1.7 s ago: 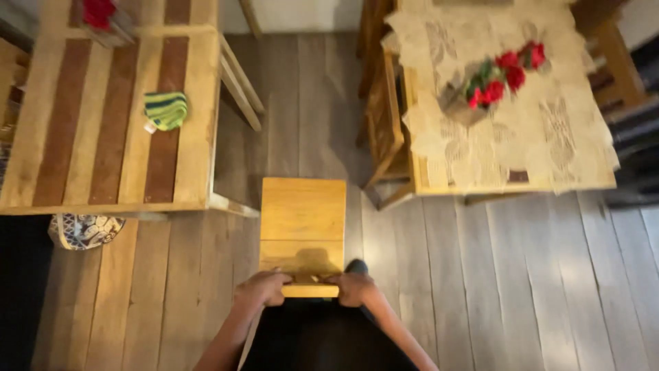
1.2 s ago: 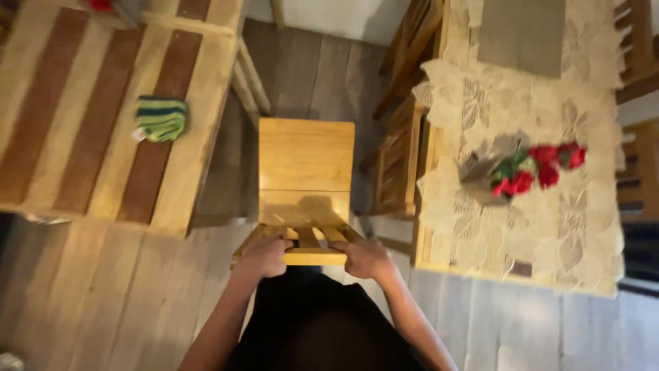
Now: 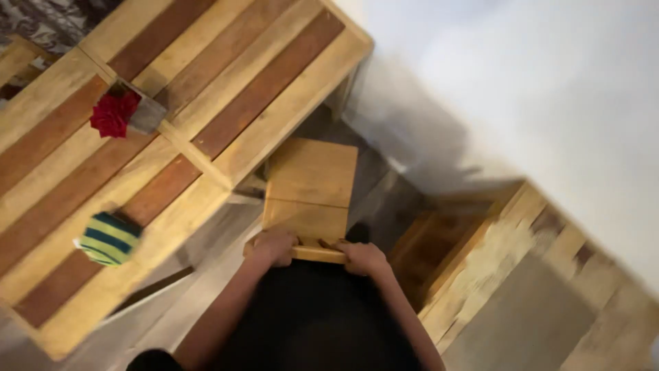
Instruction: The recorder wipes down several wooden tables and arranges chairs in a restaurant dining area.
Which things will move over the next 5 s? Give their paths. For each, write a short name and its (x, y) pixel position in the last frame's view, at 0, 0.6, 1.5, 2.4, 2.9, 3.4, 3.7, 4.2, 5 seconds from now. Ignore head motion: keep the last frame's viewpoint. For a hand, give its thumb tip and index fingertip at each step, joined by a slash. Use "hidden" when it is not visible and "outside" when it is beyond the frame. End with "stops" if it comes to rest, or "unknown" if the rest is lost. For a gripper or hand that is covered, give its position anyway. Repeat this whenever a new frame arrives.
wooden slat-back chair: (307, 216) (313, 192) (318, 167) (308, 154) (304, 159) stops
left hand: (288, 255)/(294, 249) (323, 220)/(325, 206) (317, 170)/(314, 165) (330, 186)/(310, 181) (286, 298)/(268, 303) outside outside outside outside
right hand: (347, 260)/(329, 244) (373, 186)/(352, 187) (351, 135)/(335, 139) (346, 130)/(323, 128) (320, 248)/(288, 260) (255, 334)/(218, 352) outside outside outside

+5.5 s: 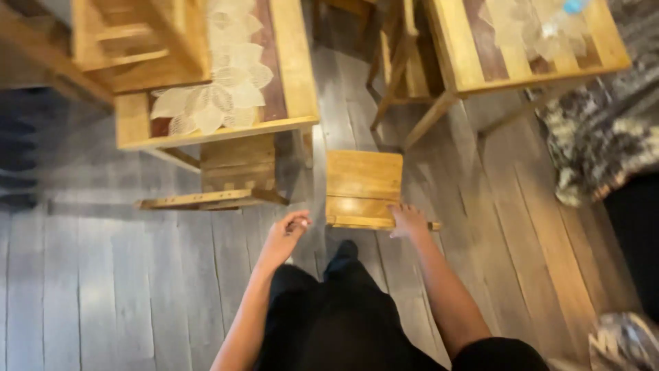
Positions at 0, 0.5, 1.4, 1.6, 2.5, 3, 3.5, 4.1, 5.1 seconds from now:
wooden slat-back chair: (366, 198) (361, 227) (322, 337) (326, 345) outside outside outside outside outside
left hand: (304, 224)/(308, 215) (321, 250)/(343, 236) (325, 311)/(329, 325) (339, 335)/(338, 347) outside outside outside outside outside
right hand: (388, 235)/(389, 207) (380, 269)/(377, 263) (284, 363)/(298, 358) outside outside outside outside outside outside

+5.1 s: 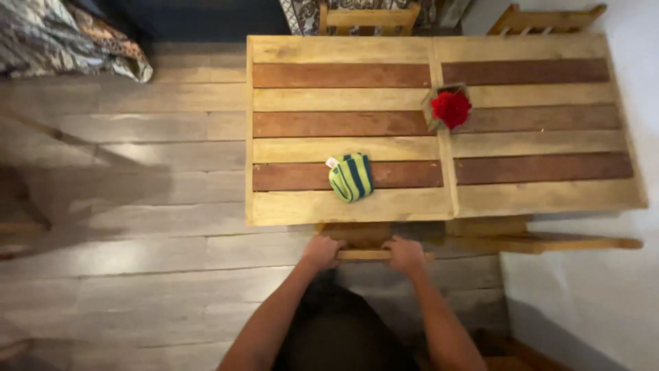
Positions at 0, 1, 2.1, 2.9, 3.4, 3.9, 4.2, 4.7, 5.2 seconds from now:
green striped cloth: (351, 177) (351, 177) (351, 177) (336, 176) (263, 172) (266, 166) (301, 165) (381, 166) (344, 166)
left hand: (337, 261)/(340, 250) (275, 358)/(257, 356) (170, 341)/(173, 332) (203, 187)/(209, 182) (193, 165)/(202, 163) (227, 144)/(234, 140) (290, 142)/(302, 137) (328, 129)/(347, 125) (328, 126)/(346, 123)
right hand: (385, 263)/(384, 249) (319, 297)/(297, 276) (197, 308)/(180, 281) (308, 175)/(330, 163) (238, 182)/(269, 164) (252, 163)/(276, 154) (293, 161)/(315, 158) (378, 159)/(399, 163) (342, 158)/(361, 171)

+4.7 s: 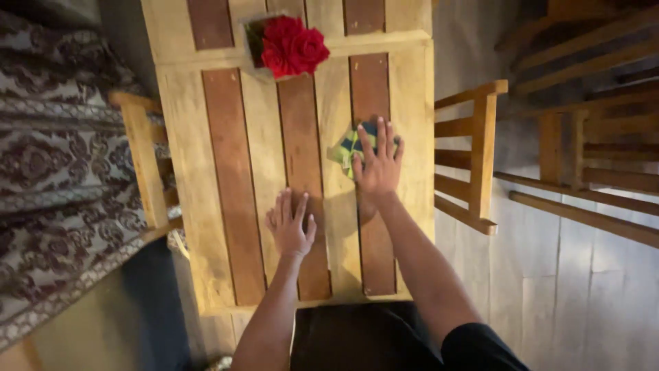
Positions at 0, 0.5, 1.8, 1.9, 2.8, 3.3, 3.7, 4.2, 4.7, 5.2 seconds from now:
green striped cloth: (366, 149) (370, 201) (393, 61) (392, 62) (390, 291) (374, 193) (360, 90) (332, 124) (329, 288) (301, 281)
left hand: (311, 215)/(304, 193) (312, 221)/(306, 198) (369, 119)/(363, 90) (372, 118)/(363, 89) (325, 221)/(328, 195) (324, 173)/(319, 151) (321, 169)/(320, 145) (313, 170)/(318, 146) (289, 257)/(292, 235) (259, 253)/(256, 231)
right hand: (355, 154)/(362, 124) (359, 204)/(378, 180) (382, 69)/(391, 34) (381, 67)/(390, 32) (371, 292)/(401, 277) (355, 206)/(377, 178) (340, 108)/(358, 69) (318, 143)/(327, 106) (316, 298)/(338, 273) (296, 292)/(302, 286)

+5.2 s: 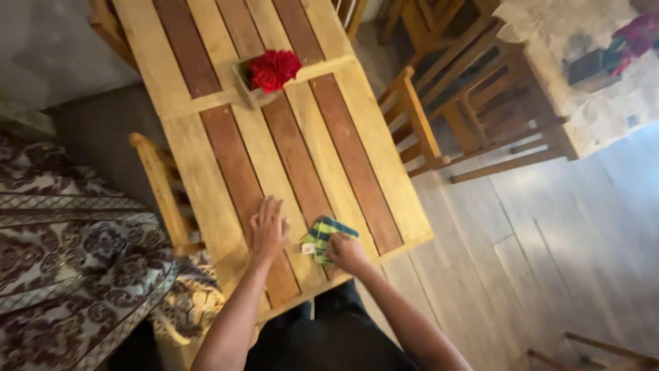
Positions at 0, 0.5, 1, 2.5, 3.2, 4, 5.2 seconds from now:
green striped cloth: (329, 239) (298, 129) (275, 114) (286, 185) (242, 118) (286, 244) (255, 140)
left hand: (289, 222)/(284, 202) (299, 128)/(295, 115) (292, 111)/(281, 99) (308, 202)/(290, 183) (260, 130)/(243, 113) (292, 273)/(289, 248) (253, 146)/(255, 135)
right hand: (328, 251)/(332, 243) (299, 152)/(297, 140) (280, 125)/(281, 118) (289, 203)/(291, 192) (250, 137)/(245, 121) (282, 267)/(285, 252) (236, 161)/(242, 144)

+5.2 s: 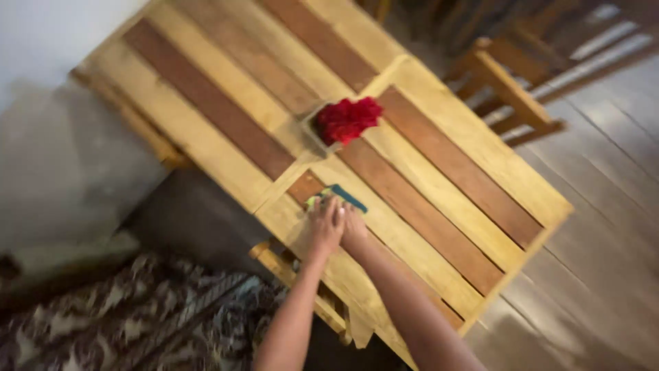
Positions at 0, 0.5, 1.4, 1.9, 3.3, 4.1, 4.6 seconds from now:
green striped cloth: (336, 200) (378, 264) (406, 310) (298, 215) (428, 360) (331, 262) (397, 298)
left hand: (343, 212)/(336, 197) (390, 282)/(382, 258) (409, 334)/(399, 307) (289, 234)/(291, 217) outside/(423, 355) (322, 293)/(331, 263) (370, 314)/(396, 297)
right hand: (325, 227)/(321, 207) (370, 284)/(376, 259) (397, 334)/(404, 322) (305, 234)/(304, 216) outside (326, 278)/(333, 269) (388, 315)/(396, 313)

